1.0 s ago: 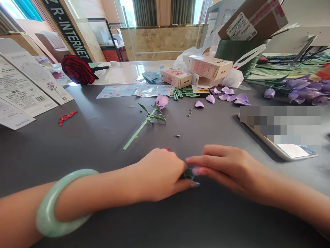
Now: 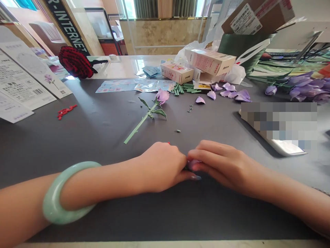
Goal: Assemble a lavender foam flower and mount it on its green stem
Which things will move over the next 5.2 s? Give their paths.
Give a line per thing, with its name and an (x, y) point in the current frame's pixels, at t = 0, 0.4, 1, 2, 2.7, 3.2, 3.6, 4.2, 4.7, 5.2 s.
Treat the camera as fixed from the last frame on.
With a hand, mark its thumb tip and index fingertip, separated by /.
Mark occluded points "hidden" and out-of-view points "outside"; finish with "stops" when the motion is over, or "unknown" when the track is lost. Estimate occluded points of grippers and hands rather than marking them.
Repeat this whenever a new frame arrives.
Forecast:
pale lavender bud core: (193, 165) (193, 166) (194, 163) (189, 159) (188, 161) (186, 165) (185, 167) (188, 169) stops
lavender petal: (200, 100) (200, 100) (200, 100) hidden (208, 153) (205, 154) (204, 153) (203, 155) (203, 155) (201, 157)
left hand: (197, 176)/(177, 174) (196, 174)/(175, 175) (198, 183)/(176, 174) (190, 166)/(182, 166) (192, 165)/(182, 163) (190, 169)/(174, 169) (189, 167)/(174, 171) (186, 167)/(175, 174) (184, 169)/(175, 174) (195, 168)/(175, 172)
right hand: (197, 163)/(190, 165) (195, 167)/(193, 171) (193, 166)/(185, 169) (203, 103)/(199, 105) (205, 139)/(194, 144) (197, 155)/(202, 156) (196, 155)/(202, 156) (194, 155)/(205, 155) (192, 154)/(203, 156) (192, 162)/(200, 161)

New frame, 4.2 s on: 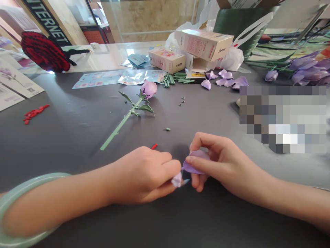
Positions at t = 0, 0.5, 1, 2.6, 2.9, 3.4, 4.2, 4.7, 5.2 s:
pale lavender bud core: (177, 180) (177, 181) (177, 182) (168, 139) (166, 144) (161, 149) (165, 167) (165, 174) (166, 180)
lavender petal: (195, 162) (195, 162) (193, 164) (163, 125) (161, 131) (150, 142) (159, 160) (159, 166) (160, 171)
lavender petal: (206, 84) (206, 84) (206, 84) (211, 76) (203, 121) (197, 143) (193, 151) (194, 154) (194, 154)
left hand: (174, 177)/(162, 187) (172, 178)/(161, 186) (183, 182)/(162, 183) (182, 163)/(178, 142) (180, 163)/(178, 148) (179, 160)/(173, 146) (175, 163)/(175, 153) (181, 170)/(177, 156) (180, 169)/(177, 159)
right hand: (183, 163)/(196, 162) (181, 163)/(195, 163) (179, 175)/(191, 170) (212, 90)/(205, 88) (204, 117)/(197, 118) (190, 150)/(187, 141) (182, 153)/(196, 153) (185, 160)/(197, 157) (182, 161)/(196, 161)

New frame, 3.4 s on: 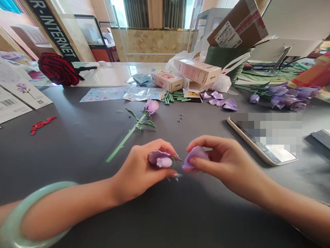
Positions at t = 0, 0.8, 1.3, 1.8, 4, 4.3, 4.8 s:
green round flower base: (172, 163) hidden hidden hidden (172, 171) stops
pale lavender bud core: (164, 163) (168, 179) (169, 185) (169, 191) (169, 163) (166, 159) (166, 159)
lavender petal: (157, 156) (165, 171) (166, 175) (166, 179) (162, 160) (159, 155) (160, 154)
lavender petal: (195, 158) (193, 166) (193, 169) (194, 169) (176, 156) (171, 150) (170, 151)
lavender petal: (230, 104) (230, 104) (230, 104) (230, 104) (227, 103) (228, 103) (210, 113)
left hand: (180, 173)/(174, 160) (177, 175)/(176, 166) (182, 181)/(178, 168) (182, 181)/(178, 171) (183, 185)/(173, 173) (183, 190)/(171, 172) (183, 189)/(173, 172)
right hand: (189, 164)/(187, 156) (183, 166)/(195, 167) (185, 173)/(195, 170) (183, 174)/(195, 173) (227, 107)/(228, 109) (229, 104)/(231, 108) (217, 110)/(217, 111)

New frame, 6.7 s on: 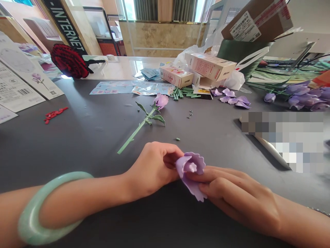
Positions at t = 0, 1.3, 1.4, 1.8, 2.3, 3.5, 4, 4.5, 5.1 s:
pale lavender bud core: (191, 167) (191, 170) (191, 170) (191, 169) (192, 167) (198, 164) (203, 161) stops
lavender petal: (181, 165) (182, 167) (182, 167) (182, 166) (183, 164) (187, 161) (192, 159) stops
lavender petal: (196, 161) (198, 162) (198, 162) (198, 162) (199, 160) (203, 160) (209, 157) (205, 153) (206, 153)
lavender petal: (195, 188) (195, 187) (195, 187) (194, 189) (193, 187) (200, 181) (207, 178) stops
left hand: (191, 178)/(190, 170) (193, 180)/(191, 172) (194, 181)/(191, 171) (193, 178)/(190, 170) (189, 177)/(190, 170) (196, 178)/(197, 164) (202, 182)/(203, 149) (203, 171)/(201, 158) (206, 168)/(195, 156)
right hand: (214, 190)/(207, 199) (226, 196)/(208, 204) (227, 196)/(208, 204) (230, 201)/(209, 206) (229, 198)/(210, 206) (203, 170)/(199, 156) (208, 169)/(203, 152) (203, 178)/(205, 165) (211, 171)/(207, 182)

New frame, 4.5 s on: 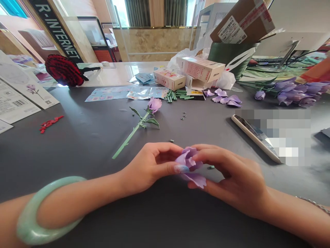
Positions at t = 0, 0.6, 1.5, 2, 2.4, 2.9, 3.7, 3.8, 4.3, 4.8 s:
green round flower base: hidden hidden hidden hidden (183, 166) (183, 171) (182, 174) (182, 174) (184, 177) (182, 172)
pale lavender bud core: (191, 163) (190, 161) (187, 158) (185, 158) (178, 152) (181, 157) (180, 160) (181, 160) (183, 163) (184, 164)
lavender petal: (182, 160) (181, 159) (179, 158) (178, 160) (171, 151) (174, 157) (172, 159) (172, 159) (175, 163) (176, 164)
lavender petal: (193, 153) (194, 154) (191, 152) (191, 151) (183, 142) (186, 147) (187, 148) (187, 149) (189, 152) (190, 153)
lavender petal: (196, 179) (196, 179) (197, 173) (198, 178) (200, 184) (203, 194) (205, 186) (206, 189) (204, 193) (207, 188)
left hand: (192, 171)/(191, 159) (192, 168)/(185, 157) (194, 180)/(189, 157) (188, 185)/(190, 160) (187, 177)/(188, 153) (187, 185)/(188, 158) (183, 191)/(188, 163) (183, 191)/(188, 162) (184, 193)/(186, 165) (187, 194)/(189, 166)
right hand: (192, 178)/(193, 165) (201, 170)/(196, 181) (199, 164)/(200, 177) (209, 166)/(205, 182) (223, 177)/(214, 192) (204, 179)/(191, 182) (200, 181)/(192, 185) (201, 180)/(191, 186) (201, 187)/(190, 192) (204, 191)/(198, 194)

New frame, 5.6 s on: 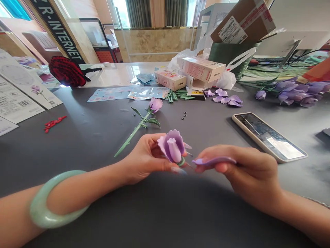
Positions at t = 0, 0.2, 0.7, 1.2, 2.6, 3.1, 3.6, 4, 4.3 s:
green round flower base: (181, 162) (182, 170) (182, 171) (184, 173) hidden hidden (187, 157) (182, 160) (187, 151)
pale lavender bud core: (174, 150) (177, 157) (178, 159) (182, 160) (190, 162) (198, 162) hidden hidden hidden
lavender petal: (164, 147) (168, 153) (169, 155) (174, 159) (181, 163) (188, 164) (199, 158) hidden hidden
lavender petal: (177, 138) (181, 144) (183, 146) (188, 149) (195, 156) (202, 157) hidden hidden hidden
lavender petal: (213, 161) (206, 178) (204, 181) (202, 183) (195, 169) (196, 171) (203, 166) (196, 167) (200, 160)
lavender rose with leafy green stem: (142, 121) (142, 121) (142, 121) (142, 121) (142, 121) (142, 121) (142, 121) (143, 116) (157, 109)
left hand: (184, 177)/(183, 150) (186, 186)/(186, 157) (184, 187)/(186, 158) (184, 188)/(186, 158) (185, 169)/(189, 157) (189, 174)/(183, 158) (156, 133)/(151, 121) (134, 125)/(128, 137) (145, 122)/(137, 135)
right hand: (211, 167)/(199, 170) (207, 179)/(194, 183) (208, 180)/(193, 185) (211, 177)/(195, 187) (193, 173)/(187, 159) (191, 170)/(189, 161) (207, 166)/(197, 164) (201, 167)/(183, 162) (203, 160)/(188, 153)

